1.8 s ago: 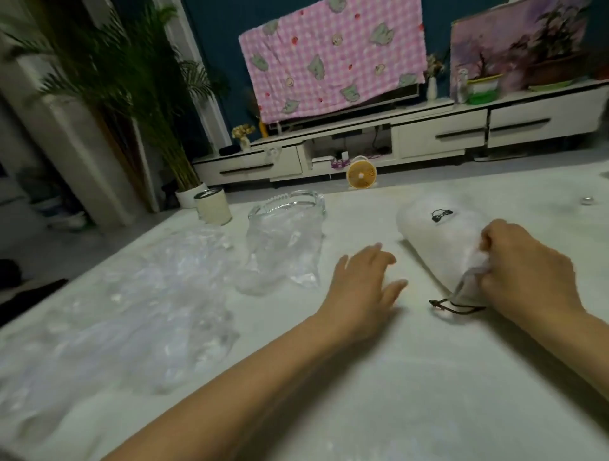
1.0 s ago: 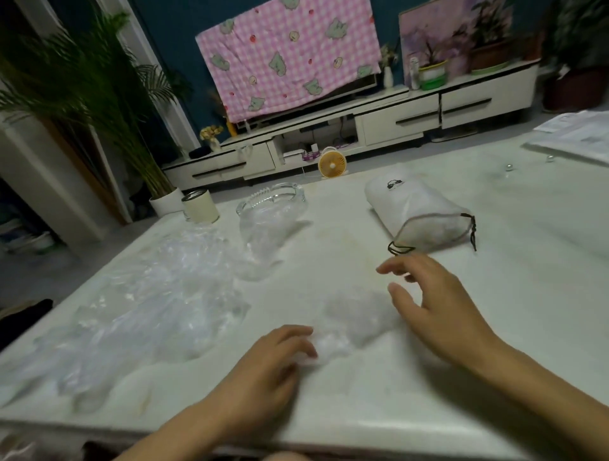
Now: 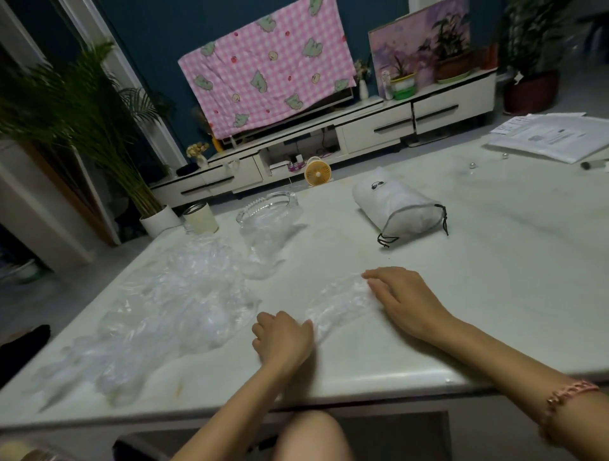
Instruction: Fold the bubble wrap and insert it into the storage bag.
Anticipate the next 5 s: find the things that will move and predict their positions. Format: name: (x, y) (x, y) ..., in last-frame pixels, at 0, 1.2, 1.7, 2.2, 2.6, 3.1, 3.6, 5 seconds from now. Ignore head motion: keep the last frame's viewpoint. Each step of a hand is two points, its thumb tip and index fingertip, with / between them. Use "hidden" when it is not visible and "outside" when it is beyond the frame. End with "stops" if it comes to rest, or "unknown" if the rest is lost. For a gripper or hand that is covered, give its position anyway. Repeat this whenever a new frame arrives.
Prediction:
clear bubble wrap piece: (338, 304) (273, 351) (290, 362) (283, 334) (307, 325) (317, 330) (309, 353) (393, 264)
left hand: (303, 320)/(290, 328) (263, 310)/(266, 312) (283, 336)/(286, 336) (292, 311)/(286, 315) (311, 316)/(309, 320) (311, 332)/(313, 323) (305, 343)/(306, 343) (331, 326)/(334, 337)
right hand: (369, 275)/(360, 271) (267, 303)/(257, 297) (312, 315)/(281, 294) (275, 343)/(268, 310) (302, 341)/(302, 344) (313, 338)/(347, 304) (317, 347)/(305, 358) (380, 261)/(401, 233)

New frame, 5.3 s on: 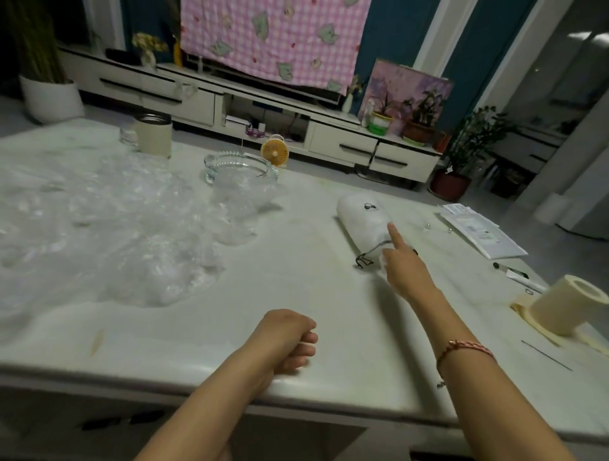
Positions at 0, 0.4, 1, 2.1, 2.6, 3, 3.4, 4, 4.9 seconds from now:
white drawstring storage bag: (366, 225) (327, 258) (300, 256) (337, 232) stops
clear bubble wrap piece: (385, 263) (351, 273) (332, 275) hidden hidden hidden hidden hidden hidden
clear bubble wrap piece: (231, 226) (231, 226) (231, 226) (231, 226) (275, 242) (303, 310) (298, 340) (309, 349) (303, 316)
clear bubble wrap piece: (247, 193) (247, 193) (247, 193) (247, 193) (255, 205) (264, 213) stops
left hand: (312, 320)/(317, 328) (311, 279)/(294, 251) (293, 264)/(306, 256) (242, 258)/(247, 248) (211, 227)/(205, 221) (249, 321)/(253, 298) (275, 301)/(257, 357) (292, 347)/(283, 304) (274, 295)/(255, 324)
right hand: (390, 263)/(389, 265) (345, 270)/(338, 265) (338, 279)/(339, 246) (231, 213)/(231, 215) (289, 232)/(297, 219) (330, 285)/(327, 269) (328, 293)/(322, 277) (324, 337)/(330, 294) (331, 295)/(334, 316)

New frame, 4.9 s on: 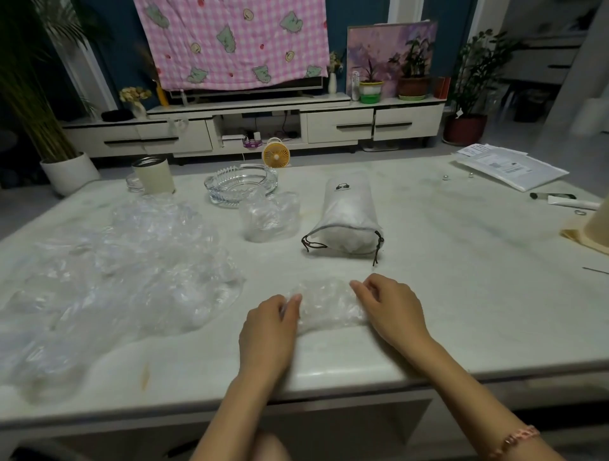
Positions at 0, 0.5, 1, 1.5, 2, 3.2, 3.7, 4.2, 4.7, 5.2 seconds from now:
clear bubble wrap piece: (328, 304) (342, 310) (340, 346) (320, 327) (304, 354) (325, 310) (347, 317) (356, 316) (342, 314) (357, 255)
left hand: (296, 291)/(285, 323) (292, 300)/(276, 314) (306, 291)/(288, 297) (308, 288)/(310, 294) (312, 310)/(328, 310) (314, 310)/(316, 303) (319, 309)/(332, 312) (345, 312)/(354, 310) (358, 320)/(355, 307) (317, 230)/(314, 214)
right hand: (354, 276)/(363, 296) (393, 294)/(401, 291) (313, 333)/(306, 331) (307, 295)/(302, 280) (323, 303)/(311, 301) (316, 321)/(324, 288) (354, 280)/(344, 304) (347, 303)/(347, 305) (339, 322)/(338, 316) (357, 258)/(363, 246)

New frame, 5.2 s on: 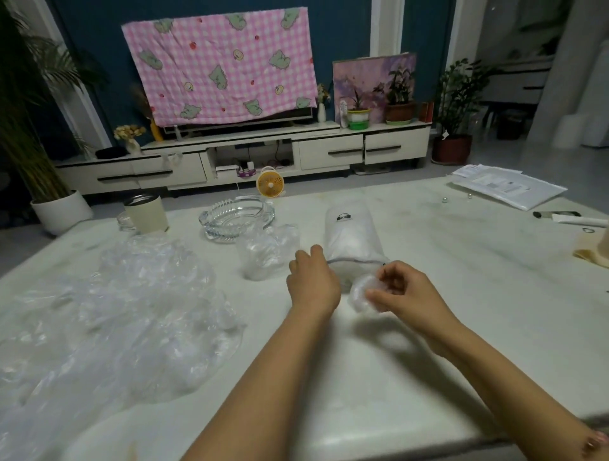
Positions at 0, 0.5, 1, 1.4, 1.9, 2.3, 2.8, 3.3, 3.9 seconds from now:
white drawstring storage bag: (352, 242) (347, 244) (365, 243) (366, 236) stops
clear bubble wrap piece: (367, 293) (355, 270) hidden hidden hidden hidden hidden hidden hidden
clear bubble wrap piece: (268, 251) (268, 251) (268, 251) (278, 253) (306, 272) (325, 330) (330, 386) (323, 401) (311, 361)
left hand: (321, 266)/(316, 248) (339, 253)/(341, 259) (311, 251)/(306, 240) (258, 245)/(265, 242) (261, 264)/(279, 262) (281, 297)/(285, 309) (291, 335)/(294, 315) (319, 438)/(298, 351) (279, 374)/(275, 391)
right hand: (367, 296)/(374, 283) (356, 261)/(358, 265) (361, 260)/(359, 247) (359, 252)/(358, 230) (320, 258)/(313, 257) (327, 286)/(331, 283) (342, 321)/(332, 313) (343, 429)/(322, 352) (343, 329)/(354, 348)

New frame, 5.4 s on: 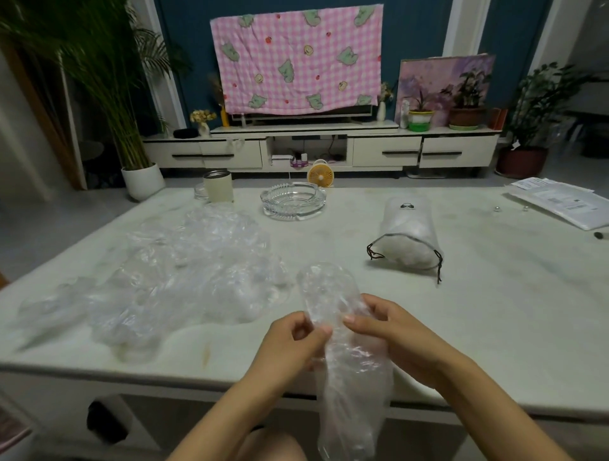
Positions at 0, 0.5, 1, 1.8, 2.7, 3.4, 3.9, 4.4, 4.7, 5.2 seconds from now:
white drawstring storage bag: (407, 233) (407, 233) (407, 233) (407, 233) (407, 233) (407, 233) (407, 233) (407, 233) (406, 230) (386, 226)
clear bubble wrap piece: (347, 352) (355, 382) (315, 377) (338, 333) (357, 351) (331, 357) (341, 334) (389, 294) (412, 263) (404, 245)
left hand: (330, 323)/(322, 340) (344, 313)/(359, 326) (325, 331)/(337, 332) (338, 336)/(342, 319) (338, 341)/(356, 348) (316, 321)/(327, 319) (324, 304)/(335, 314) (372, 293)/(371, 287) (378, 243)/(369, 227) (395, 236)/(391, 235)
right hand: (340, 323)/(331, 312) (348, 332)/(330, 333) (323, 370)/(307, 325) (342, 337)/(350, 313) (364, 355)/(351, 335) (329, 366)/(335, 359) (336, 326)/(330, 325) (387, 294)/(403, 279) (415, 261)/(417, 256) (411, 247)/(412, 234)

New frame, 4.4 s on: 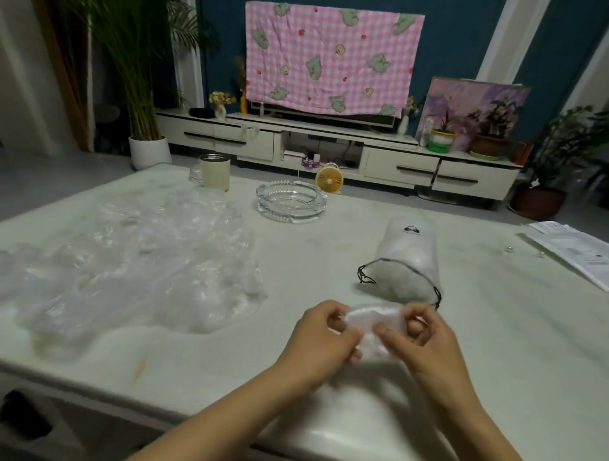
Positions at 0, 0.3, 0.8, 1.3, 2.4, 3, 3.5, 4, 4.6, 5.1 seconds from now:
white drawstring storage bag: (407, 259) (412, 253) (393, 245) (389, 248) (383, 245) stops
clear bubble wrap piece: (375, 330) (410, 296) (404, 273) hidden hidden hidden hidden hidden hidden hidden
clear bubble wrap piece: hidden hidden hidden hidden (377, 329) (350, 359) (347, 356) (341, 344) (354, 395) (297, 393)
left hand: (356, 326)/(356, 318) (375, 266)/(368, 246) (395, 261)/(391, 259) (383, 283)/(380, 274) (346, 376)/(358, 376) (345, 420)/(357, 363) (320, 370)/(301, 379) (306, 314)/(277, 305) (338, 300)/(314, 305) (288, 314)/(302, 338)
right hand: (373, 330)/(394, 316) (413, 295)/(416, 290) (411, 276)/(415, 263) (400, 276)/(408, 262) (415, 368)/(400, 319) (385, 394)/(358, 353) (382, 358)/(379, 368) (386, 315)/(404, 328) (341, 302)/(339, 265) (282, 329)/(284, 330)

